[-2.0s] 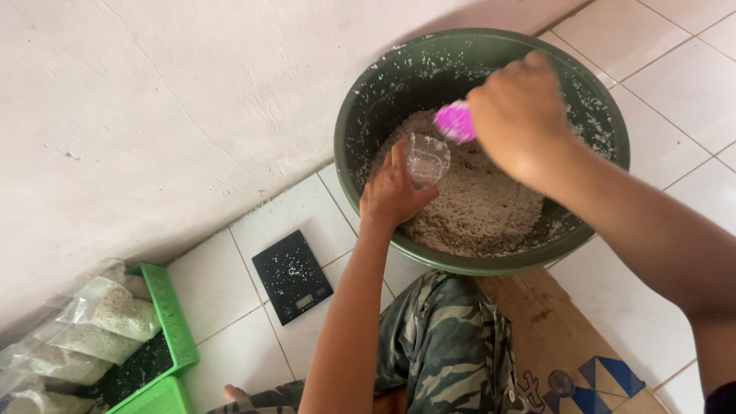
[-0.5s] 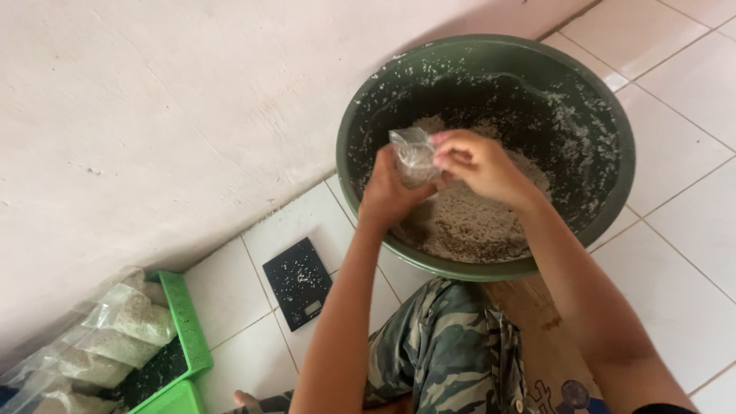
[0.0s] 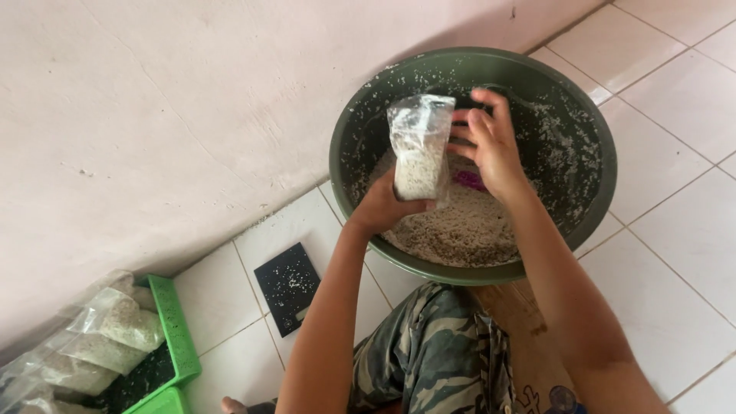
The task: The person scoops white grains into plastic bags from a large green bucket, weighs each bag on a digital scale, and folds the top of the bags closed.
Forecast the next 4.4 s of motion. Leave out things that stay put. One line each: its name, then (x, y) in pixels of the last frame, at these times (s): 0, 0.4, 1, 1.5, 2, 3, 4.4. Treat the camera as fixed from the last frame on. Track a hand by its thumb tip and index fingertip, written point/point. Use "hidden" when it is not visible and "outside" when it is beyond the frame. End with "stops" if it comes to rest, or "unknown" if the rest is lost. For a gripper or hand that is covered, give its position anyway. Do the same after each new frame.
clear plastic bag of grains: (420, 152) (422, 148) (452, 135) (439, 144) (262, 275) (260, 284) (260, 289)
left hand: (437, 208)/(417, 162) (439, 203)/(420, 167) (413, 188)/(416, 171) (402, 182)/(398, 172) (202, 273)/(210, 265) (236, 291)/(240, 288) (276, 315)/(238, 297)
right hand: (471, 110)/(474, 96) (416, 175)/(416, 148) (438, 157)/(455, 132) (433, 168)/(448, 144) (250, 296)/(263, 244) (277, 266)/(276, 263) (281, 281)/(278, 279)

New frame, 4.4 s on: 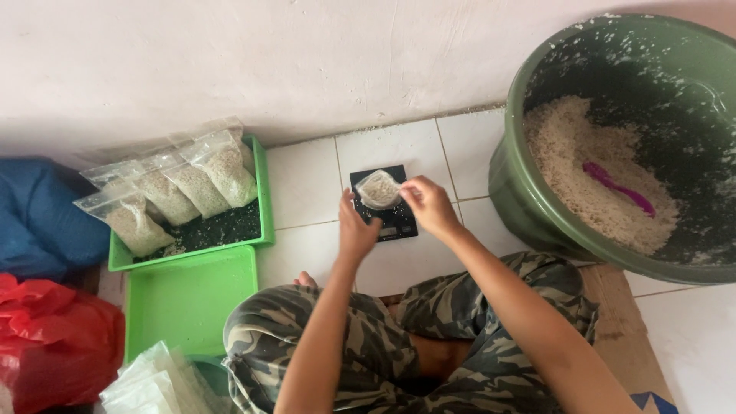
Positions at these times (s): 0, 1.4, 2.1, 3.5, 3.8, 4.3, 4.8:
pink plastic scoop: (615, 187) (589, 174) (596, 168) (687, 102) (645, 109) (615, 171) (615, 171)
clear plastic bag of grains: (378, 191) (579, 120) (583, 125) (599, 132) (593, 131) (590, 132) (596, 132)
left hand: (376, 221)/(348, 190) (585, 152)/(553, 119) (589, 157)/(552, 126) (598, 169)/(565, 133) (598, 172)/(554, 138) stops
right hand: (402, 191)/(399, 188) (611, 189)/(614, 183) (621, 173)/(629, 177) outside outside (707, 161)/(713, 178) (623, 117)/(628, 96)

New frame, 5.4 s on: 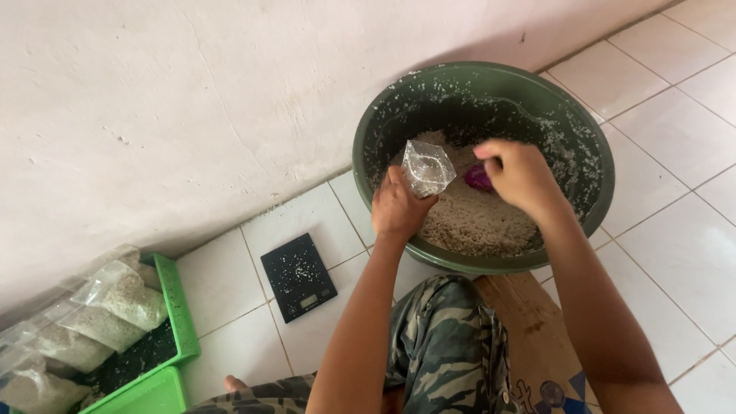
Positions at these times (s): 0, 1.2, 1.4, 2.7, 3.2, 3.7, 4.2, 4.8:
clear plastic bag of grains: (428, 170) (432, 159) (447, 154) (272, 280) (277, 264) stops
left hand: (441, 201)/(403, 178) (444, 210)/(408, 171) (427, 202)/(419, 192) (245, 285)/(251, 281) (258, 272)/(256, 266) (262, 280)/(253, 269) (259, 272)/(252, 264) (259, 275)/(259, 271)
right hand: (484, 168)/(469, 158) (464, 118)/(461, 119) (486, 110)/(482, 110) (284, 267)/(278, 263) (295, 251)/(285, 243) (302, 261)/(290, 245) (293, 251)/(291, 244) (295, 254)/(293, 250)

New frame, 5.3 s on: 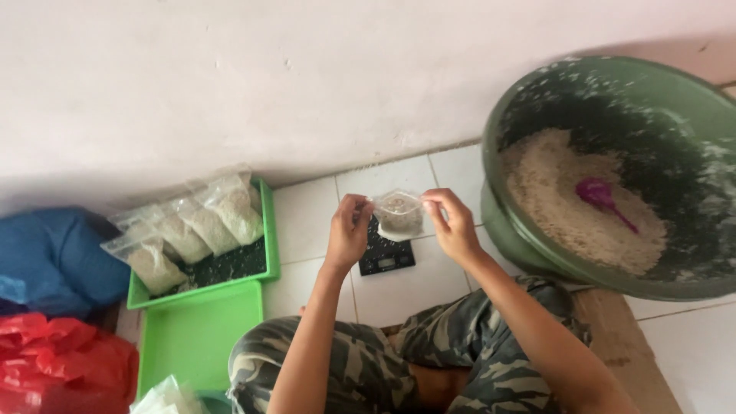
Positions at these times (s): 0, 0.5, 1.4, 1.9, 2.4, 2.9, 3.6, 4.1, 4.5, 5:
clear plastic bag of grains: (398, 215) (609, 180) (594, 196) (593, 201) (596, 201) (595, 204) (593, 204) stops
left hand: (369, 204)/(370, 203) (563, 140)/(569, 145) (585, 162)/(588, 159) (587, 164)/(592, 169) (598, 174)/(596, 175) (607, 174)/(600, 175) (600, 173)/(598, 179) (591, 172)/(586, 177) (583, 175)/(576, 181) (581, 172)/(578, 178)
right hand: (429, 200)/(424, 198) (691, 151)/(684, 149) (602, 175)/(632, 161) (621, 171)/(628, 167) (621, 171)/(630, 165) (604, 184)/(634, 166) (604, 182)/(629, 167) (604, 177)/(627, 165) (615, 173)/(640, 167) (622, 171)/(642, 168)

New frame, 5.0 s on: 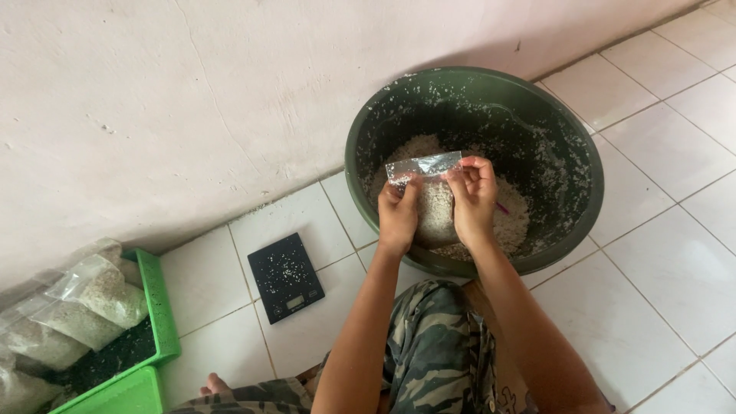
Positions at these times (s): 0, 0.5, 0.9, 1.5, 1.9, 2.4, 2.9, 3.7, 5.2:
clear plastic bag of grains: (432, 200) (433, 200) (432, 201) (433, 200) (433, 200) (433, 200) (440, 199) (470, 183) (423, 166)
left hand: (416, 177)/(416, 183) (417, 175)/(418, 182) (420, 180)/(419, 188) (419, 175)/(423, 176) (419, 174)/(421, 176) (415, 175)/(416, 177) (424, 174)/(426, 173) (472, 203)/(454, 183) (459, 200)/(394, 169)
right hand: (449, 169)/(465, 162) (452, 167)/(469, 164) (432, 176)/(438, 177) (432, 172)/(440, 174) (434, 172)/(441, 174) (435, 172)/(442, 174) (444, 168)/(450, 170) (489, 162)/(490, 166) (459, 172)/(446, 166)

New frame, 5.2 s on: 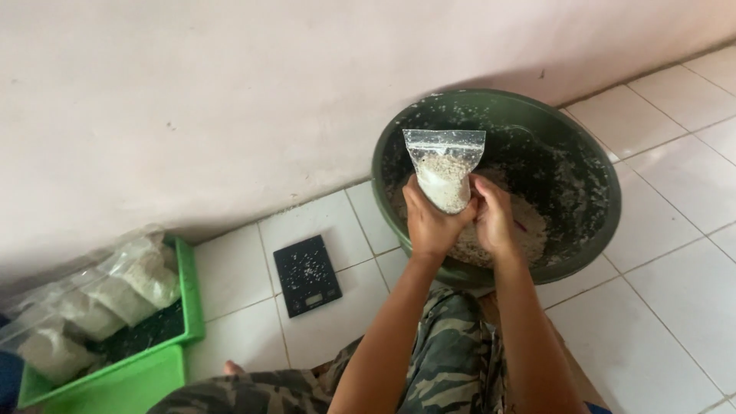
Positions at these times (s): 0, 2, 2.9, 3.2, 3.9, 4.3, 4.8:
clear plastic bag of grains: (444, 173) (75, 324) stops
left hand: (476, 203)/(417, 173) (159, 308)/(143, 313) (508, 204)/(502, 183) (460, 166)/(465, 185) (239, 284)/(271, 243) outside/(146, 389) outside

